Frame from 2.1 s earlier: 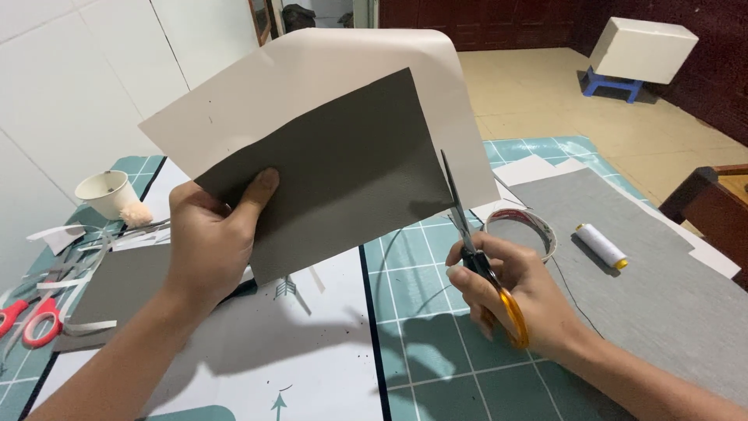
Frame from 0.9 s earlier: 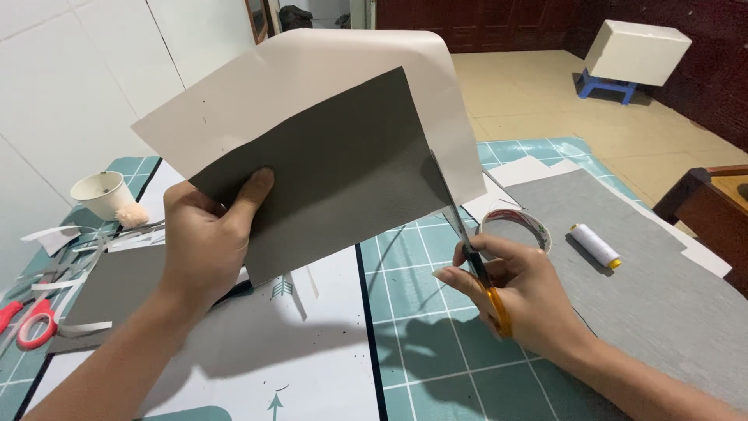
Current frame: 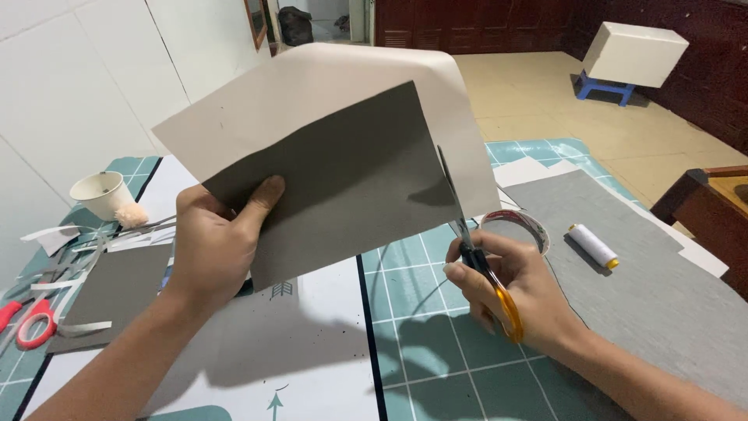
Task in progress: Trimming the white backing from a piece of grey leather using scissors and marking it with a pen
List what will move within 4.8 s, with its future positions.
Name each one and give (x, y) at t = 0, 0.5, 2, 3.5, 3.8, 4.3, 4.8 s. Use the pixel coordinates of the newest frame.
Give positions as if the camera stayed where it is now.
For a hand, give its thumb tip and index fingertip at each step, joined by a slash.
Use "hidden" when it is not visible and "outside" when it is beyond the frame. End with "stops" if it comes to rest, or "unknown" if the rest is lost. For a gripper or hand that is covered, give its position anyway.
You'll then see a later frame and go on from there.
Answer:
grey leather rectangle: (339, 188) (340, 190) (363, 208) (368, 216) (366, 215) (371, 221) (368, 221)
orange-handled scissors: (470, 250) (472, 249) (477, 244) (484, 249) stops
white backing sheet: (368, 69) (371, 70) (393, 94) (399, 108) (399, 106) (405, 115) (405, 115)
left hand: (278, 181)/(280, 174) (279, 181)/(263, 218) (300, 199)/(283, 225) (309, 204)/(316, 193) (310, 203)/(317, 193) (314, 206)/(320, 200) (313, 207)/(315, 195)
right hand: (448, 269)/(450, 276) (447, 270)/(456, 274) (448, 260)/(483, 285) (454, 257)/(480, 282) (453, 256)/(478, 285) stops

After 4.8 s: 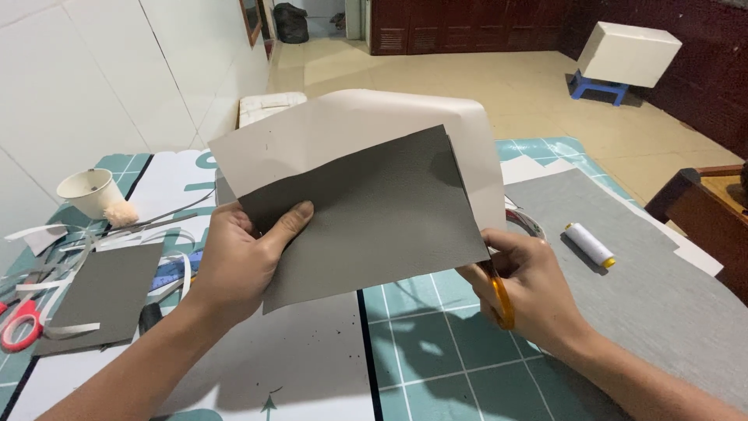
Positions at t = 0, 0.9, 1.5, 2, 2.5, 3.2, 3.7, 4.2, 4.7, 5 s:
grey leather rectangle: (366, 220) (371, 234) (369, 231) (361, 195) (301, 185) (298, 175) stops
orange-handled scissors: (484, 251) (490, 252) (489, 251) (485, 241) (460, 265) (456, 271) stops
white backing sheet: (403, 112) (413, 128) (412, 130) (410, 119) (356, 118) (374, 144) (374, 140) (376, 140) (377, 140) (381, 144)
left hand: (309, 206)/(311, 194) (320, 215)/(326, 208) (318, 209)/(328, 216) (313, 224)/(309, 219) (307, 214)/(322, 204) (299, 198)/(299, 187) (301, 200)/(300, 197) (304, 202)/(299, 209) stops
right hand: (452, 257)/(472, 282) (476, 276)/(473, 279) (479, 276)/(468, 278) (454, 245)/(466, 261) (431, 285)/(456, 304) (440, 296)/(452, 306) (433, 296)/(456, 307) stops

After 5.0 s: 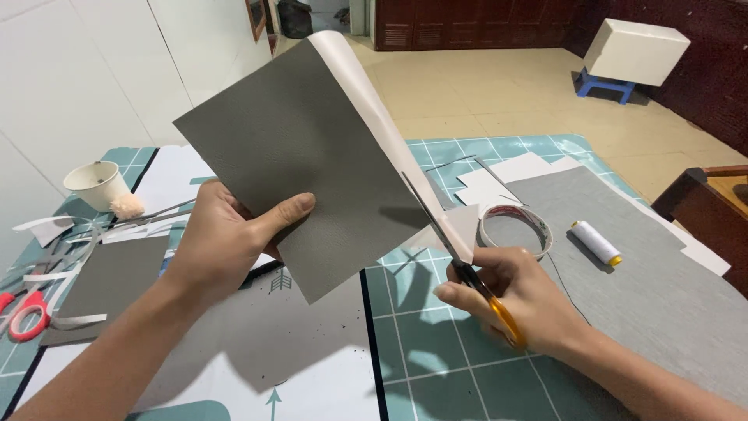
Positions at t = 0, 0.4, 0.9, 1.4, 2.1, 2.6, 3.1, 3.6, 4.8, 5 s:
grey leather rectangle: (305, 171) (312, 177) (316, 180) (334, 198) (359, 220) (361, 222) (365, 228) (367, 232) (360, 249) (373, 266)
white backing sheet: (388, 138) (403, 154) (407, 156) (418, 165) (439, 206) (445, 212) (454, 219) (454, 217) (458, 226) (463, 218)
left hand: (311, 197)/(309, 205) (317, 204)/(314, 208) (320, 206)/(318, 212) (333, 222)/(330, 214) (353, 244)/(356, 233) (354, 244)/(353, 235) (359, 248)/(359, 242) (360, 250)/(362, 240) (342, 223)/(347, 206) (356, 239)/(357, 214)
right hand: (435, 290)/(463, 303) (434, 292)/(458, 300) (433, 291)/(462, 300) (432, 290)/(455, 297) (446, 288)/(430, 286) (450, 294)/(439, 293) (441, 291)/(437, 293) (454, 297)/(438, 286) (440, 287)/(438, 301) (436, 286)/(420, 286)

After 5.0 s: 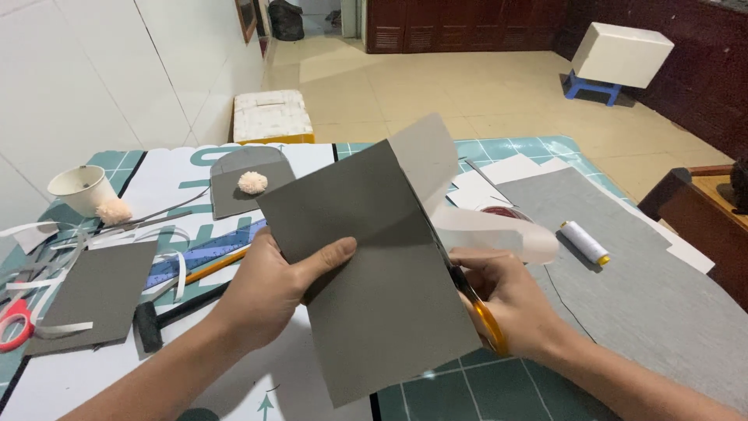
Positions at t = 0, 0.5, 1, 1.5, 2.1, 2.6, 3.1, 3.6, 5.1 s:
grey leather rectangle: (367, 269) (371, 271) (386, 292) (386, 293) (390, 296) (389, 296) (390, 298) (392, 301) (291, 316)
orange-handled scissors: (456, 276) (455, 271) (459, 269) (458, 268) (459, 267) (459, 267) (459, 267) (460, 262) (471, 338)
white backing sheet: (456, 220) (459, 222) (466, 218) (468, 218) (468, 216) (470, 218) (475, 216) (474, 212) (448, 239)
left hand: (349, 243)/(350, 217) (353, 245)/(358, 227) (370, 262)/(373, 240) (369, 261)/(370, 242) (374, 267)/(374, 248) (377, 267)/(373, 256) (378, 266)/(377, 250) (375, 270)/(375, 250) (300, 258)/(272, 263)
right hand: (430, 289)/(415, 289) (426, 289)/(418, 281) (422, 288)/(415, 279) (428, 287)/(415, 268) (422, 289)/(414, 275) (427, 285)/(410, 263) (427, 289)/(420, 276) (431, 285)/(428, 280) (463, 380)/(400, 270)

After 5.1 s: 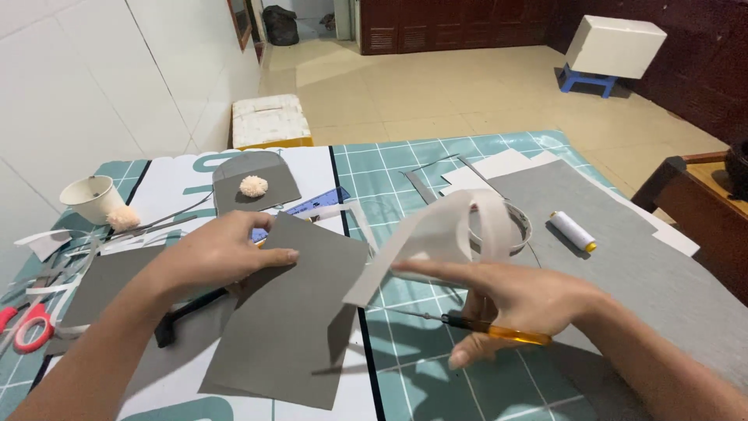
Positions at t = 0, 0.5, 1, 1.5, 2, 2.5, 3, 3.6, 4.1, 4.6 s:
grey leather rectangle: (292, 310) (292, 322) (292, 322) (292, 322) (292, 322) (292, 322) (292, 322) (292, 322) (296, 317) (353, 259)
orange-handled scissors: (458, 320) (462, 323) (480, 350) (461, 364) stops
white backing sheet: (435, 230) (423, 252) (423, 259) (416, 254) (403, 234) (605, 87) (528, 178) (539, 179) stops
left hand: (298, 254)/(273, 260) (362, 316)/(393, 297) (364, 314)/(382, 306) (354, 283)/(370, 276) (334, 253)/(353, 222) (319, 234)/(332, 192) (329, 248)/(345, 207) (328, 247)/(340, 199) (296, 260)/(278, 209) (286, 237)/(296, 236)
right hand: (450, 357)/(392, 262) (466, 395)/(459, 310) outside/(468, 315) (500, 383)/(451, 312) (468, 236)/(455, 232) (705, 83)/(712, 59) (574, 197)/(563, 196) (573, 207)/(553, 188) (396, 271)/(383, 252) (393, 275)/(373, 257)

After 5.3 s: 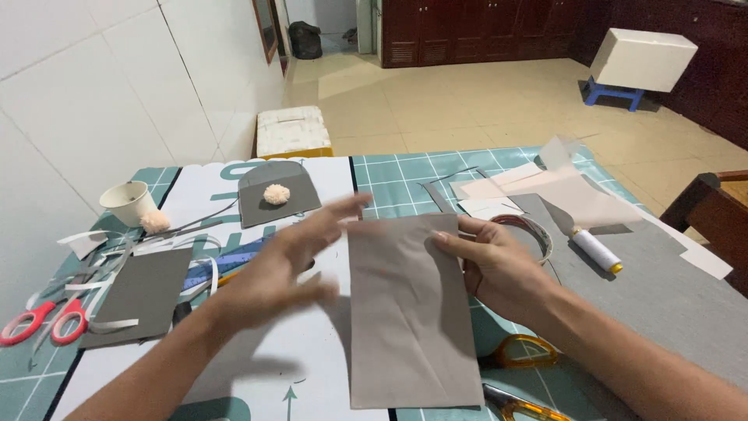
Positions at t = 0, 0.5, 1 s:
grey leather rectangle: (411, 309) (338, 335) (358, 348)
orange-handled scissors: (486, 380) (486, 380) (484, 310)
left hand: (333, 285)/(370, 200) (315, 251)/(327, 241) (347, 244)/(364, 223)
right hand: (435, 237)/(423, 228) (434, 346)/(414, 278) (460, 309)/(464, 297)

